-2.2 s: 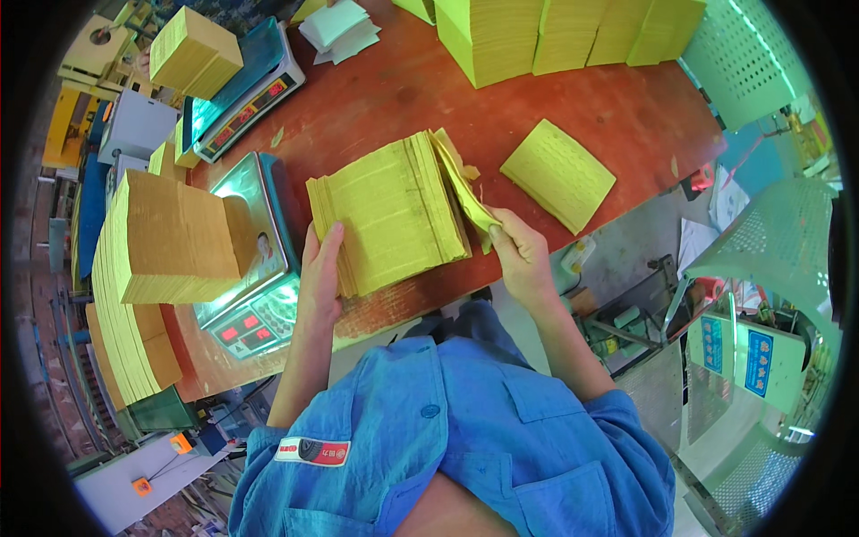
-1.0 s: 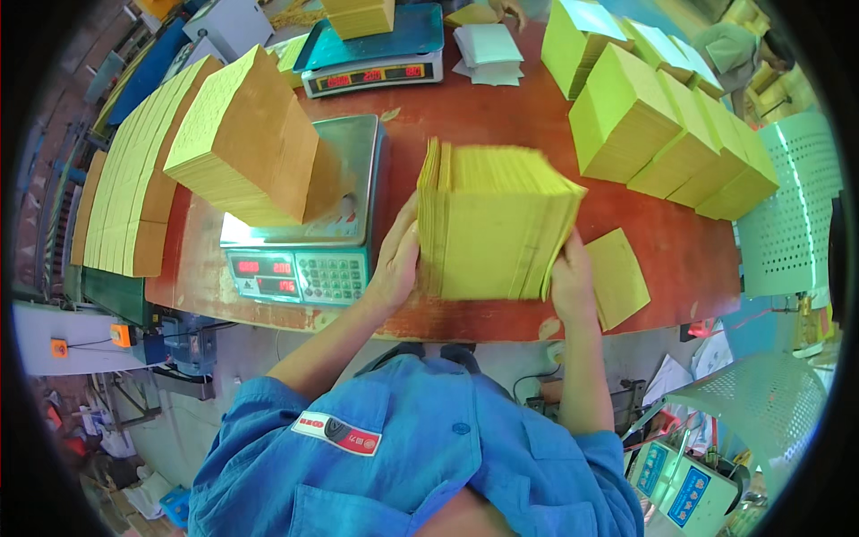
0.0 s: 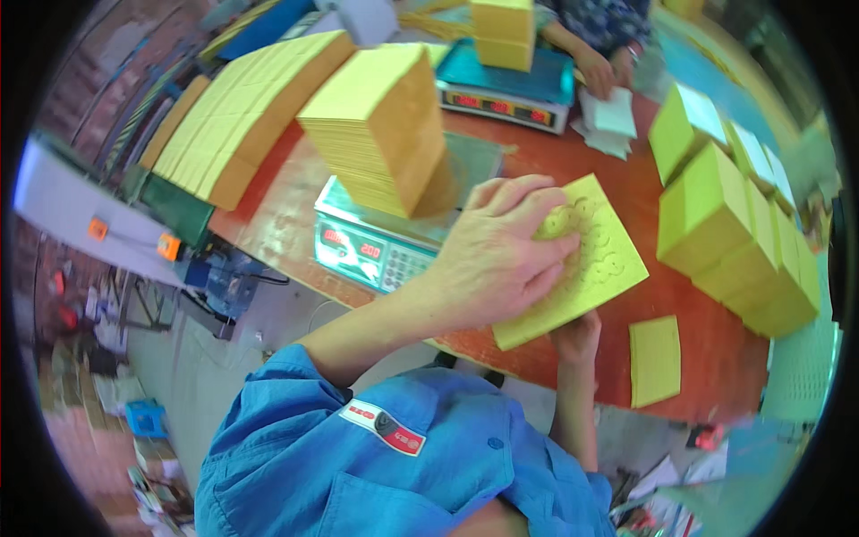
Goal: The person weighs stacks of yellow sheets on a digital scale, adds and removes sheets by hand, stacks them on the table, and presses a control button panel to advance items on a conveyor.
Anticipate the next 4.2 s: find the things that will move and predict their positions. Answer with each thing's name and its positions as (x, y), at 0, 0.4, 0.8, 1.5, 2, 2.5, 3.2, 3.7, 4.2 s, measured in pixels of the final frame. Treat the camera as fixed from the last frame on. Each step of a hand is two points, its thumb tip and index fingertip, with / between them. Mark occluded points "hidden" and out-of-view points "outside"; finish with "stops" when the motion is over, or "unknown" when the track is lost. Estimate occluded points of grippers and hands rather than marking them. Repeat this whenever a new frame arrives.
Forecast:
thick stack of yellow sheets: (570, 262) (550, 263) (568, 267) (566, 283) stops
left hand: (549, 262)/(574, 240) (538, 261)/(540, 235) (558, 263)/(558, 239) (479, 273)/(492, 244) (263, 226)/(265, 219) (265, 239)/(261, 222) (333, 88)/(337, 86) (375, 67)/(388, 76) (391, 60)/(391, 43)
right hand: (583, 298)/(569, 272) (577, 291)/(566, 275) (604, 305)/(589, 286) (650, 344)/(656, 319) (306, 272)/(300, 264) (294, 266)/(289, 257) (308, 263)/(308, 244) (306, 267)/(305, 249) (303, 269)/(304, 250)

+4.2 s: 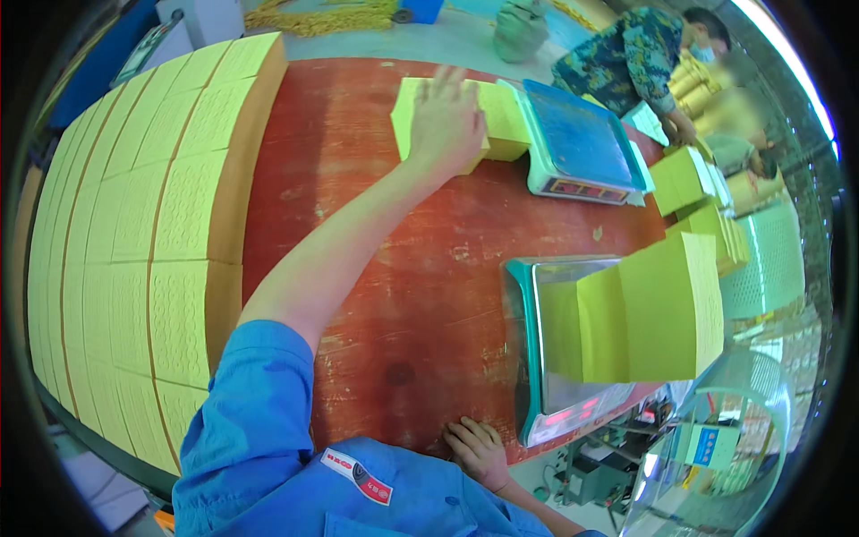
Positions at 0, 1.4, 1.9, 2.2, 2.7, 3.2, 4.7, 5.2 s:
small loose pile of yellow sheets: (618, 128) (618, 128) (618, 128) (618, 128) (618, 128) (618, 128) (618, 128) (603, 120)
left hand: (478, 114)/(474, 81) (586, 165)/(598, 104) (710, 401)/(729, 379) (679, 372)/(696, 349) (673, 364)/(681, 343) (668, 362)/(677, 345) (680, 369)/(679, 341) (677, 365)/(679, 340)
right hand: (455, 450)/(448, 435) (438, 450)/(437, 429) (487, 478)/(474, 473) (570, 447)/(561, 441) (583, 441)/(576, 435) (582, 439)/(573, 434) (618, 137)/(612, 132) (607, 133)/(604, 132)

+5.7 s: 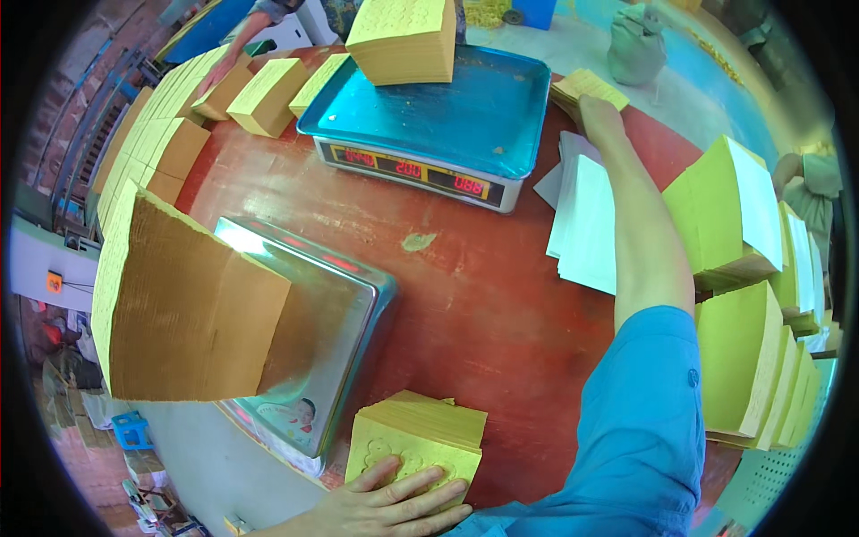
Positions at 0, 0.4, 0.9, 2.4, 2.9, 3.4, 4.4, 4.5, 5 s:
small loose pile of yellow sheets: (588, 93) (628, 75) (533, 354) (542, 342) stops
thin bundle of embossed yellow sheets: hidden hidden hidden outside (153, 362) (178, 332) (56, 267) (67, 253) (126, 250)
left hand: (414, 531)/(463, 508) outside/(466, 509) (434, 536)/(466, 507) outside (132, 367)/(131, 337) (170, 328)/(169, 313) (41, 251)/(56, 255) (57, 243)/(81, 243) (128, 196)/(140, 209)
right hand: (584, 113)/(585, 111) (644, 87)/(633, 82) (545, 414)/(549, 390) outside (179, 372)/(178, 367) (192, 345)/(185, 331) (45, 333)/(64, 315) (58, 300)/(83, 280) (115, 311)/(145, 342)

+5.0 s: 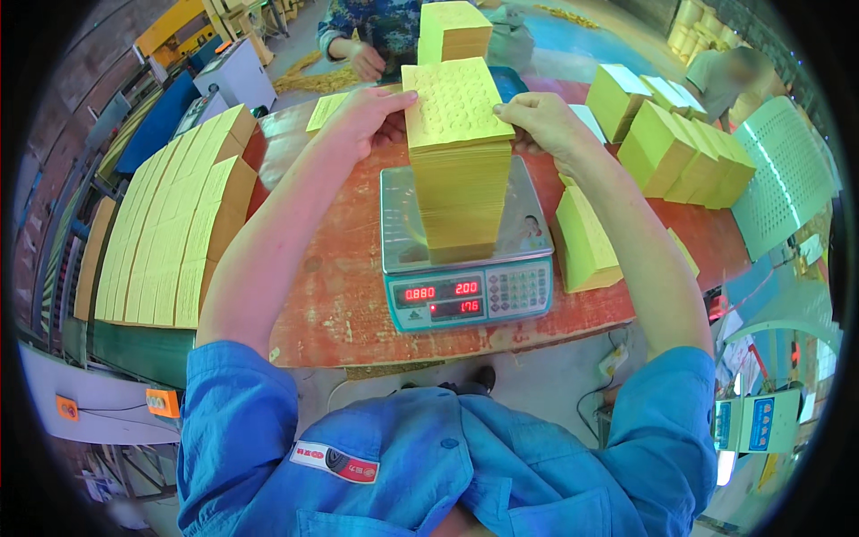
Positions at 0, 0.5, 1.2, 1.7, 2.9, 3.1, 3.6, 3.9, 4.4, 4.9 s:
a few embossed yellow sheets: hidden hidden hidden hidden (500, 212) (558, 235) (595, 190) (579, 203) (557, 187) (545, 163)
left hand: (415, 94)/(414, 108) (414, 101)/(406, 121) (238, 232)/(239, 228) (270, 217)/(274, 211) (541, 252)/(548, 242) (572, 307)/(576, 273) (458, 288)/(465, 275) (475, 283)/(480, 273) (447, 303)/(453, 293) (321, 135)/(342, 142)
right hand: (496, 105)/(505, 126) (495, 119)/(510, 140) (626, 228)/(618, 254) (612, 211)/(605, 237) (608, 244)/(577, 226) (624, 260)/(615, 226) (621, 202)/(614, 191) (610, 213)/(606, 204) (576, 212)/(571, 189) (672, 127)/(646, 112)

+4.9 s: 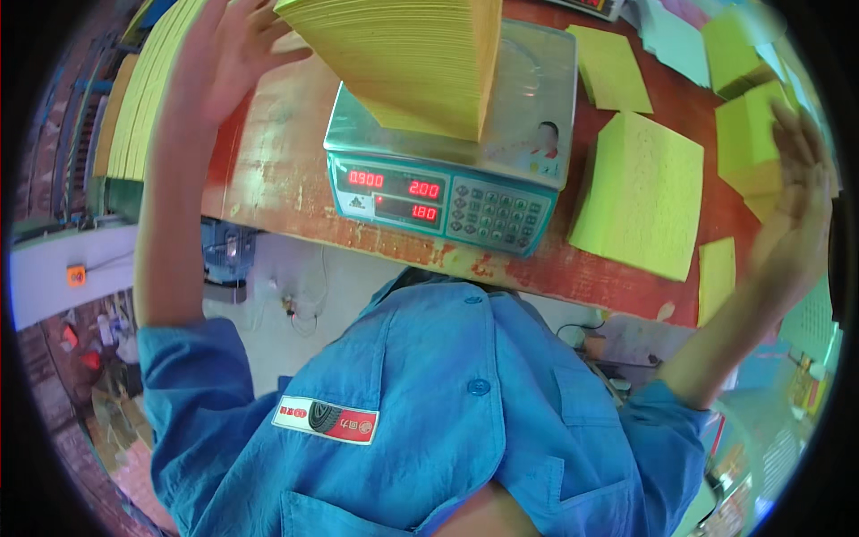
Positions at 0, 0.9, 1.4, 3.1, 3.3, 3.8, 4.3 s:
tall stack of yellow sheets: (409, 60) (406, 66) (739, 148) (807, 311) stops
left hand: outside outside/(379, 8) outside unknown
right hand: (822, 167)/(795, 107) (429, 177)/(421, 163) (731, 296)/(718, 244) (750, 329)/(755, 320) (777, 310)/(783, 294) (313, 285)/(301, 275) (278, 256)/(281, 253)

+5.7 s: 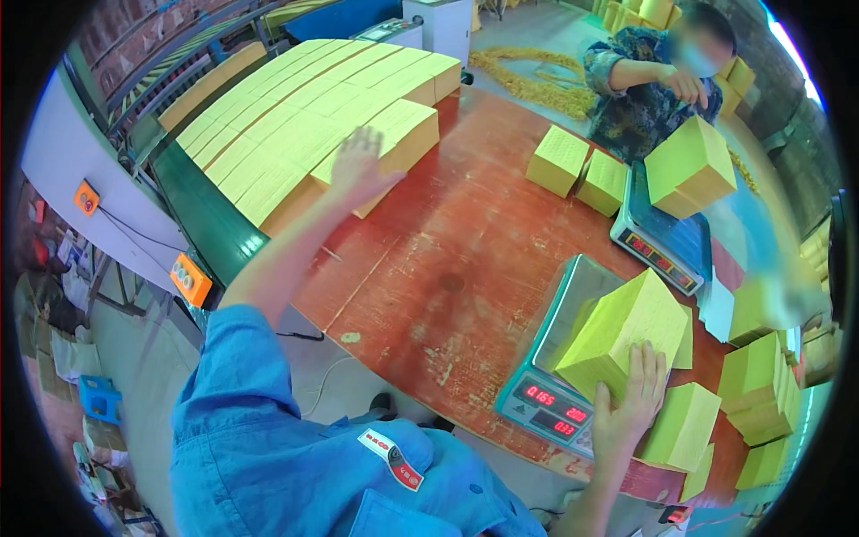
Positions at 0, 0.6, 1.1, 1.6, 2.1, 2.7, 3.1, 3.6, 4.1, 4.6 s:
block of embossed yellow sheets: (620, 336) (621, 357) stops
block of embossed yellow sheets: (357, 175) (360, 300) (339, 330) (349, 344) (356, 346) (399, 328) (713, 348) (703, 350) (722, 361) (722, 361)
left hand: (403, 178)/(384, 145) (338, 319)/(371, 285) (301, 326)/(340, 333) (306, 340)/(327, 323) (306, 337)/(325, 328) (325, 309)/(363, 294) (694, 264)/(676, 265) (682, 276)/(656, 273) (627, 257)/(628, 269) (575, 246)/(580, 242)
right hand: (609, 392)/(640, 351) (391, 296)/(411, 260) (364, 345)/(388, 335) (366, 356)/(387, 355) (361, 352)/(385, 340) (474, 382)/(481, 353) (714, 326)/(688, 323) (692, 331)/(668, 331) (691, 332)/(670, 311) (693, 330)/(678, 307)

